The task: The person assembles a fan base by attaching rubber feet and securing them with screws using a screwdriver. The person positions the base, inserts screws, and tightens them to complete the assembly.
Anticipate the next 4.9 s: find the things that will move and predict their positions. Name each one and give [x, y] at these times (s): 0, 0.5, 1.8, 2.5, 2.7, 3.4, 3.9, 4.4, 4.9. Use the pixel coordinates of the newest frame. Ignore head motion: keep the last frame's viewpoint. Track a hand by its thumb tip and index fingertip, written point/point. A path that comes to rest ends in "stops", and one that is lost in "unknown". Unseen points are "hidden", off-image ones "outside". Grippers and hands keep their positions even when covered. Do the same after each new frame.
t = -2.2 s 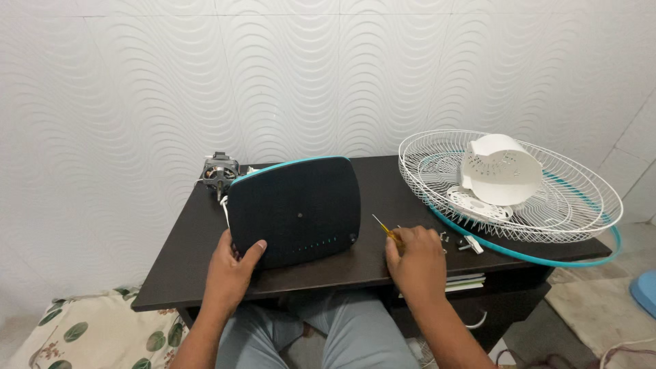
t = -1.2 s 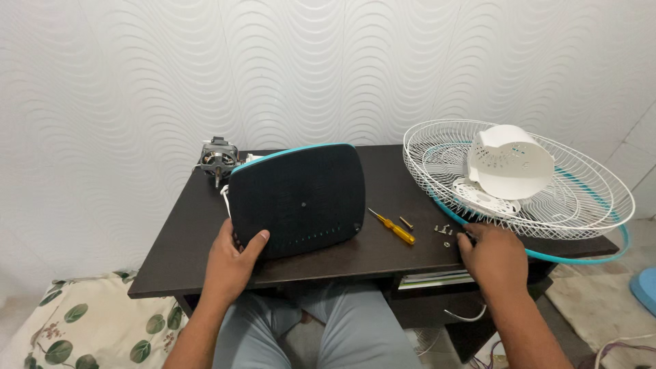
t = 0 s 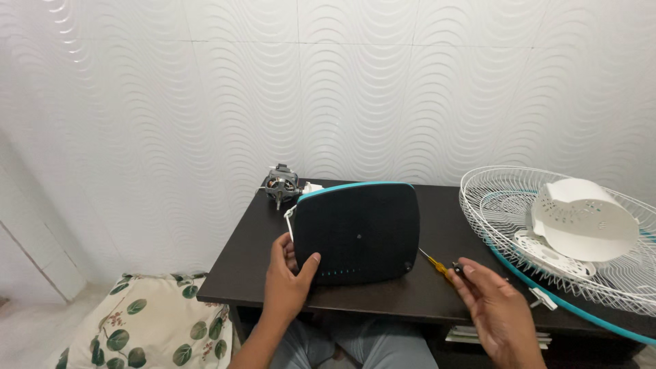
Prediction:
black fan base with teal rim: [356, 234] [374, 240] [343, 250] stops
black rubber foot with screw: [457, 269] [427, 246] [416, 236] [404, 222] [402, 221] stops
left hand: [317, 253]/[293, 232] [375, 215]/[360, 177] [396, 242]/[403, 202] [395, 244]/[401, 204] [393, 244]/[400, 204] [393, 244]/[401, 205] [392, 242]/[394, 197] [403, 234]/[405, 200] [401, 225]/[411, 203]
right hand: [472, 269]/[462, 265] [432, 250]/[429, 244] [419, 244]/[420, 235] [406, 227]/[407, 222] [405, 226]/[407, 220] [407, 220]/[407, 208] [404, 220]/[402, 211] [405, 220]/[402, 211] [378, 266]/[409, 215]

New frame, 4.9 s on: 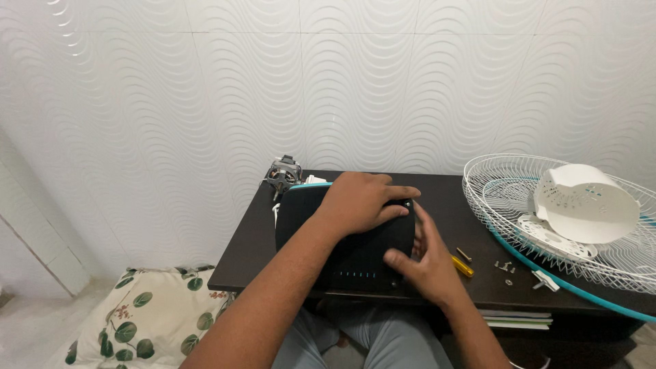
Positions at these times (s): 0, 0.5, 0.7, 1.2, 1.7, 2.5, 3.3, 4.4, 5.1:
yellow screwdriver: [457, 263] [457, 263] [457, 263] [457, 263] [457, 263] [457, 263] [457, 263] [452, 263] [470, 243]
left hand: [407, 213]/[416, 192] [404, 212]/[413, 188] [402, 212]/[415, 189] [398, 212]/[411, 188] [401, 217]/[414, 195] [399, 213]/[410, 191] [397, 217]/[410, 190] [396, 211]/[409, 204] [402, 214]/[412, 203]
right hand: [385, 254]/[414, 204] [378, 290]/[428, 217] [384, 292]/[424, 220] [385, 287]/[419, 226] [383, 289]/[414, 220] [413, 212]/[413, 203] [404, 203]/[412, 196] [459, 268]/[469, 257] [468, 241]/[472, 225]

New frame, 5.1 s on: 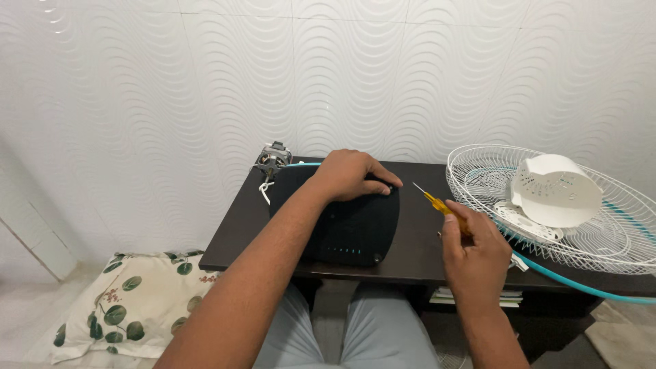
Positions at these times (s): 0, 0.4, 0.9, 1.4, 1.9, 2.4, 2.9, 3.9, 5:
yellow screwdriver: [442, 207] [427, 217] [419, 215] [408, 209] [398, 212] [397, 198] [396, 203] [396, 206] [396, 190]
right hand: [446, 219]/[450, 205] [422, 214]/[430, 204] [416, 208]/[425, 197] [408, 204]/[418, 194] [398, 210]/[416, 198] [407, 195]/[420, 203] [402, 202]/[415, 204] [403, 205]/[418, 192] [403, 190]/[421, 194]

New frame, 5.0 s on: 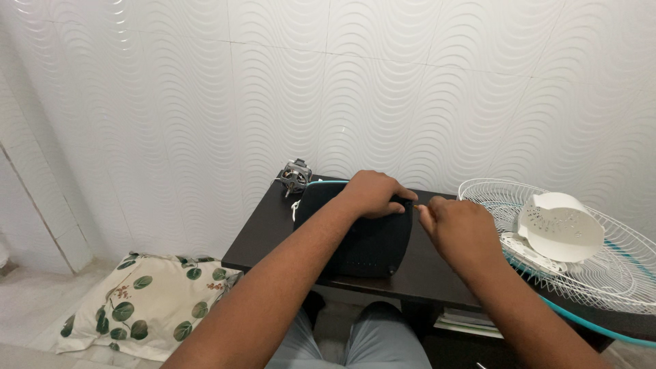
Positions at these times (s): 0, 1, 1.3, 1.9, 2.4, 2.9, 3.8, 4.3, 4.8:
left hand: [402, 212]/[413, 199] [404, 207]/[412, 198] [404, 205]/[412, 198] [402, 209]/[411, 198] [402, 207]/[413, 196] [402, 205]/[412, 197] [400, 206]/[412, 197] [401, 206]/[412, 193] [401, 208]/[403, 188]
right hand: [421, 211]/[437, 216] [421, 211]/[436, 215] [424, 217]/[436, 207] [417, 217]/[430, 204] [422, 206]/[437, 209] [425, 217]/[429, 204] [428, 214]/[436, 202] [421, 206]/[433, 203] [421, 206]/[438, 213]

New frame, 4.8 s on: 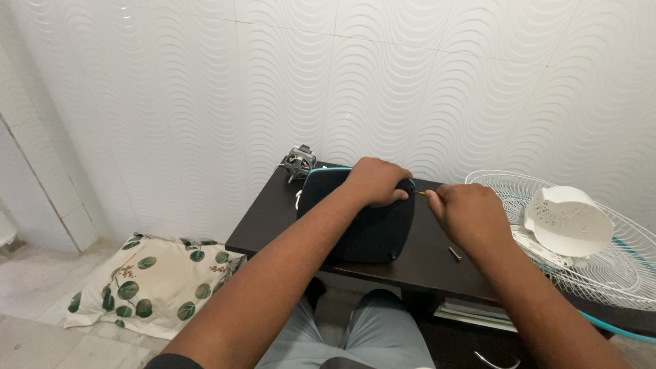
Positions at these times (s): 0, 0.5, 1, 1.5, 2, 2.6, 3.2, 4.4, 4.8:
yellow screwdriver: [423, 194] [436, 195] [430, 198] [441, 197] [430, 197] [421, 189] [421, 195] hidden [422, 192]
right hand: [427, 195]/[443, 203] [431, 203]/[438, 189] [429, 205]/[431, 191] [432, 194]/[440, 191] [427, 203]/[438, 196] [423, 190]/[433, 191] [421, 197]/[436, 202] [417, 197]/[423, 192] [420, 197]/[428, 188]

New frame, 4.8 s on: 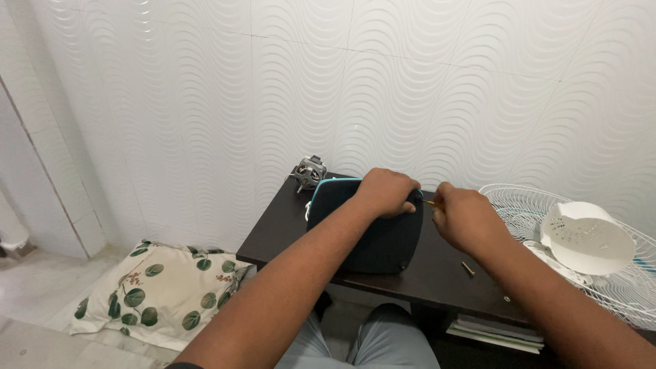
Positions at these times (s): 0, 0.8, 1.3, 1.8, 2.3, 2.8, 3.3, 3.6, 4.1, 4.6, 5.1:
black fan base with teal rim: [369, 225] [366, 226] [366, 225] [366, 224] [366, 224] [367, 224] [364, 225] [366, 225] [383, 230] [384, 231] [382, 224]
yellow screwdriver: [436, 204] [429, 196] [428, 204] [428, 204] [427, 205] [424, 202] [426, 206] [452, 227] [437, 255] [441, 252] [444, 244]
black rubber foot with screw: [417, 197] [414, 197] [414, 197] [414, 196] [414, 195] [414, 195] [413, 197] [417, 198] [434, 200] [431, 198] [427, 186]
left hand: [411, 213]/[414, 190] [409, 213]/[412, 190] [409, 212]/[412, 189] [409, 211]/[412, 187] [410, 211]/[413, 186] [410, 211]/[414, 188] [409, 211]/[412, 188] [412, 212]/[416, 186] [424, 201]/[433, 175] [360, 217]/[351, 181] [352, 208]/[341, 184]
right hand: [434, 210]/[442, 200] [434, 214]/[436, 205] [428, 208]/[432, 215] [433, 204]/[429, 208] [432, 209]/[438, 213] [428, 208]/[435, 214] [432, 207]/[429, 217] [438, 228]/[436, 234] [416, 246]/[413, 241] [421, 245]/[428, 240] [434, 241]/[431, 238]

